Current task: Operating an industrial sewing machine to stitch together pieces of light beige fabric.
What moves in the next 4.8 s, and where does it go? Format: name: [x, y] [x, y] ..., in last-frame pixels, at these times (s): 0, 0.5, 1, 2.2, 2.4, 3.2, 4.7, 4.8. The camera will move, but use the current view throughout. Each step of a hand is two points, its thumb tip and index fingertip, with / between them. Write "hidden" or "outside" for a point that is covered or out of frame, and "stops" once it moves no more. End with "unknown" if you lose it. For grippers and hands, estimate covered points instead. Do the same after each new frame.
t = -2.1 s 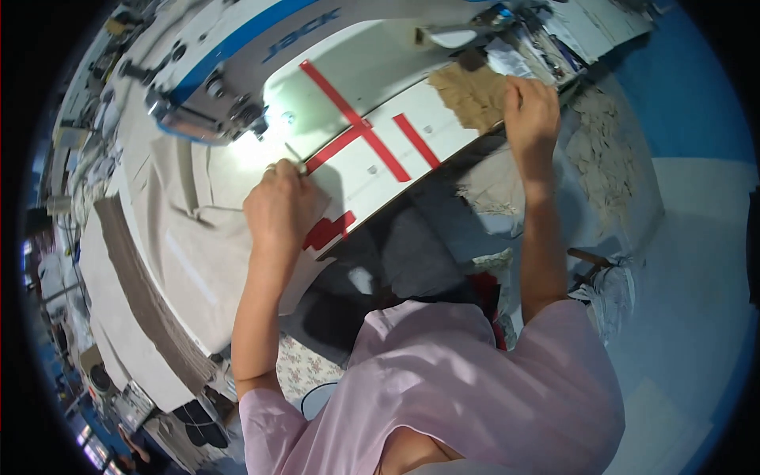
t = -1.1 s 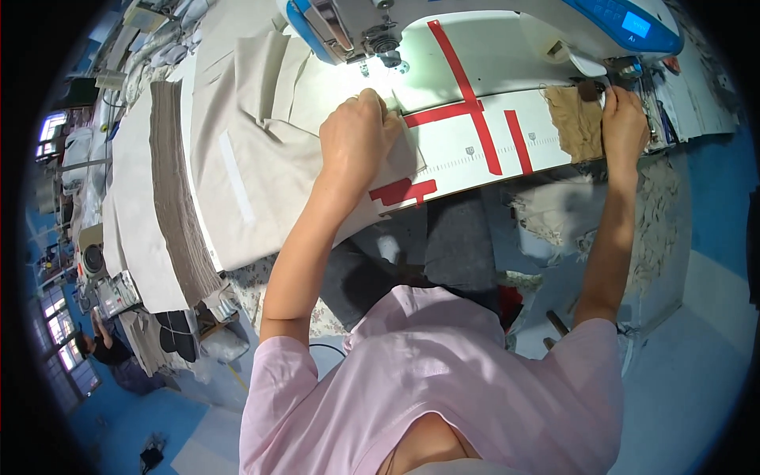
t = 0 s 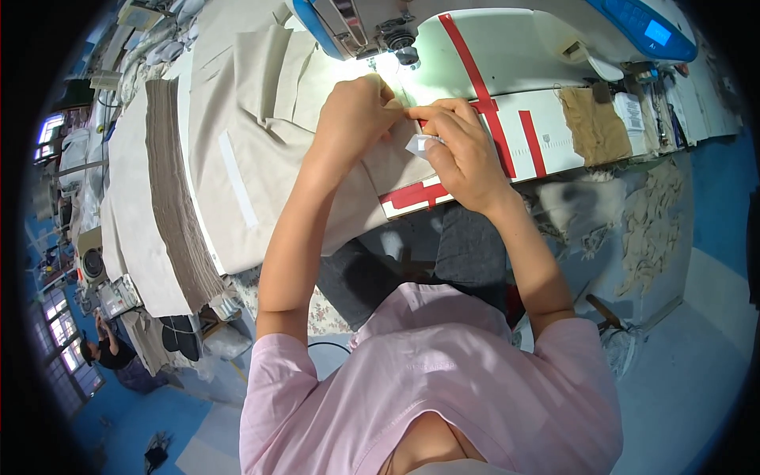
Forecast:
light beige fabric panel: [279, 160] [281, 157] [282, 155] [287, 152] [301, 151] [282, 150] [278, 145] [277, 145]
small white care label: [419, 145] [418, 138] [427, 129] [402, 137] [407, 129] [376, 118] [378, 110] [377, 110]
left hand: [399, 105]/[389, 107] [393, 89]/[386, 106] [393, 95]/[387, 106] [272, 130]/[277, 135] [286, 130]/[283, 109] [350, 131]/[358, 120] [370, 119]/[373, 95] [370, 116]/[371, 93]
right hand: [432, 141]/[431, 136] [428, 134]/[413, 108] [429, 129]/[421, 111] [412, 132]/[413, 129] [419, 124]/[412, 118] [393, 141]/[391, 118] [395, 132]/[391, 110] [396, 131]/[391, 110]

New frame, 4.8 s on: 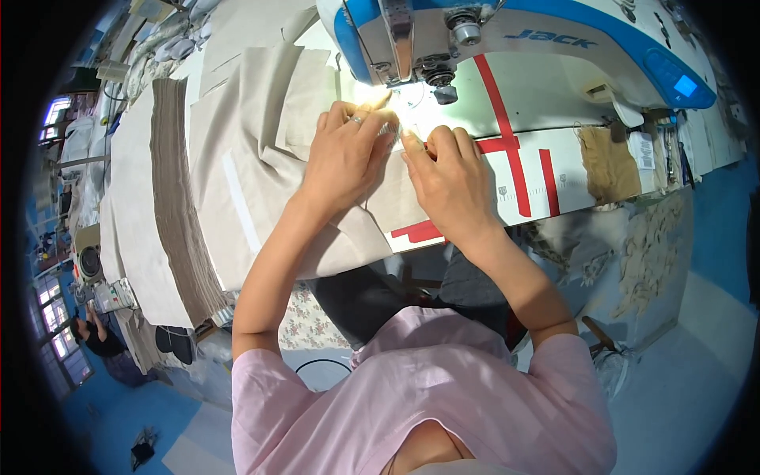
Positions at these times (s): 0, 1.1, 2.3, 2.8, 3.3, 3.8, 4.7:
light beige fabric panel: [291, 166] [285, 156] [286, 154] [281, 142] [283, 150] [278, 154] [278, 161]
small white care label: [398, 139] [388, 114] hidden hidden hidden [353, 89] hidden
left hand: [388, 143]/[391, 118] [380, 119]/[380, 103] [382, 143]/[398, 118] [374, 122]/[390, 94] [375, 130]/[384, 109] [357, 185]/[338, 185] [298, 247]/[290, 226]
right hand: [414, 161]/[411, 138] [407, 141]/[406, 125] [412, 144]/[410, 125] [416, 139]/[408, 120] [415, 136]/[407, 122] [405, 138]/[396, 124] [342, 120]/[330, 103]

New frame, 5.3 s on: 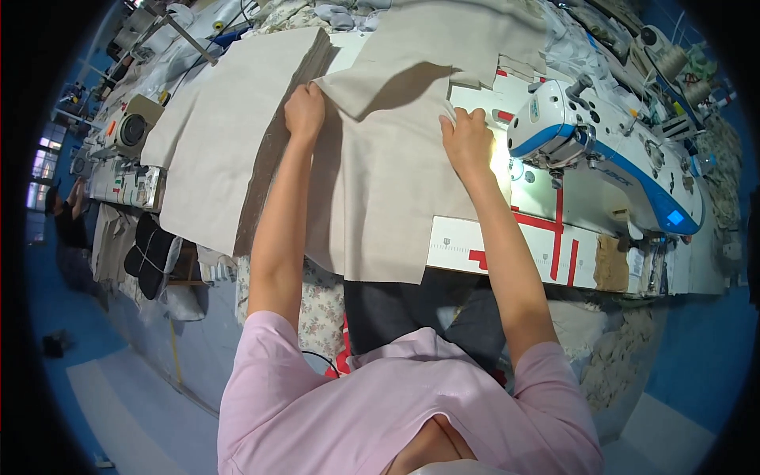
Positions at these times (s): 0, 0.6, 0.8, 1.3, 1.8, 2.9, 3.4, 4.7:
light beige fabric panel: [386, 160] [382, 134] [431, 40] [451, 64] stops
light beige fabric panel: [220, 142] [220, 142] [220, 142] [251, 128] [250, 125] [250, 128] [354, 180] [437, 191]
left hand: [335, 86]/[328, 92] [336, 35]/[338, 36] outside [256, 185]/[250, 179] [250, 179]/[253, 181] [298, 167]/[303, 171] [448, 221]/[444, 230] [450, 171]/[440, 162]
right hand: [454, 119]/[465, 116] [471, 116]/[465, 96] [496, 10]/outside [450, 176]/[444, 156] [441, 188]/[432, 175] [319, 142]/[306, 159] [456, 216]/[457, 223] [502, 263]/[508, 262]

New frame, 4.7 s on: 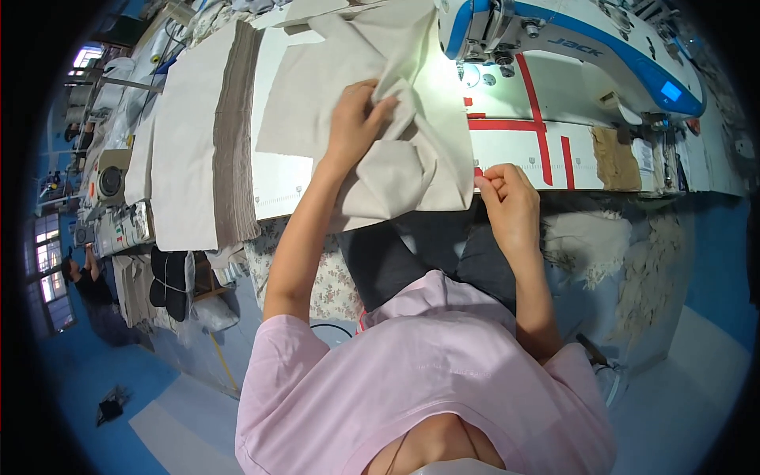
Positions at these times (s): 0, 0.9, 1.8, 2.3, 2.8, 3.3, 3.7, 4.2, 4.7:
light beige fabric panel: [380, 125] [350, 126] [362, 134] [420, 137] [425, 142] [419, 138] [415, 139] [432, 131] [426, 130]
left hand: [390, 100]/[378, 96] [354, 109]/[339, 113] [387, 90]/[389, 74] [423, 59]/[424, 47] [430, 58]/[433, 51] [427, 57]/[427, 51] [419, 57]/[425, 45] [432, 104]/[440, 80] [428, 225]/[415, 216]
right hand: [476, 179]/[484, 177] [430, 212]/[427, 200] [398, 144]/[409, 110] [489, 194]/[492, 158] [490, 196]/[502, 160] [483, 197]/[499, 158] [480, 197]/[498, 157] [621, 184]/[625, 174] [550, 108]/[544, 89]

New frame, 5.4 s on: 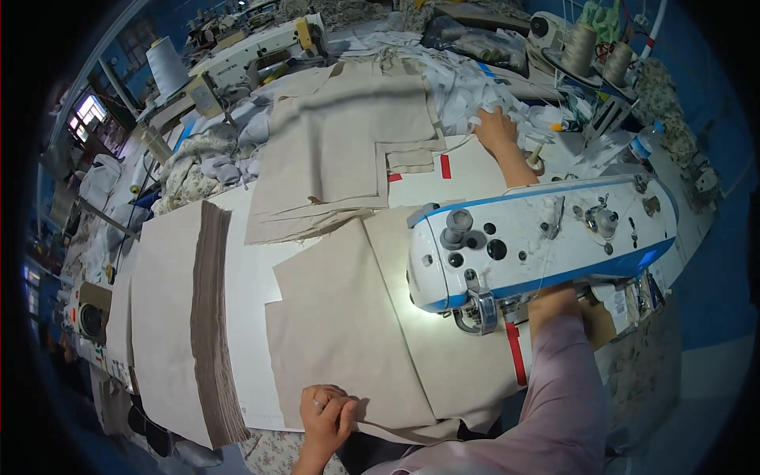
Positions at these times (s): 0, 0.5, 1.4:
light beige fabric panel: [374, 327] [395, 334] [395, 350]
left hand: [354, 399]/[351, 402] [356, 387]/[352, 391] [558, 291]/[551, 294]
right hand: [481, 126]/[484, 113] [514, 148]/[516, 142] [546, 285]/[566, 263]

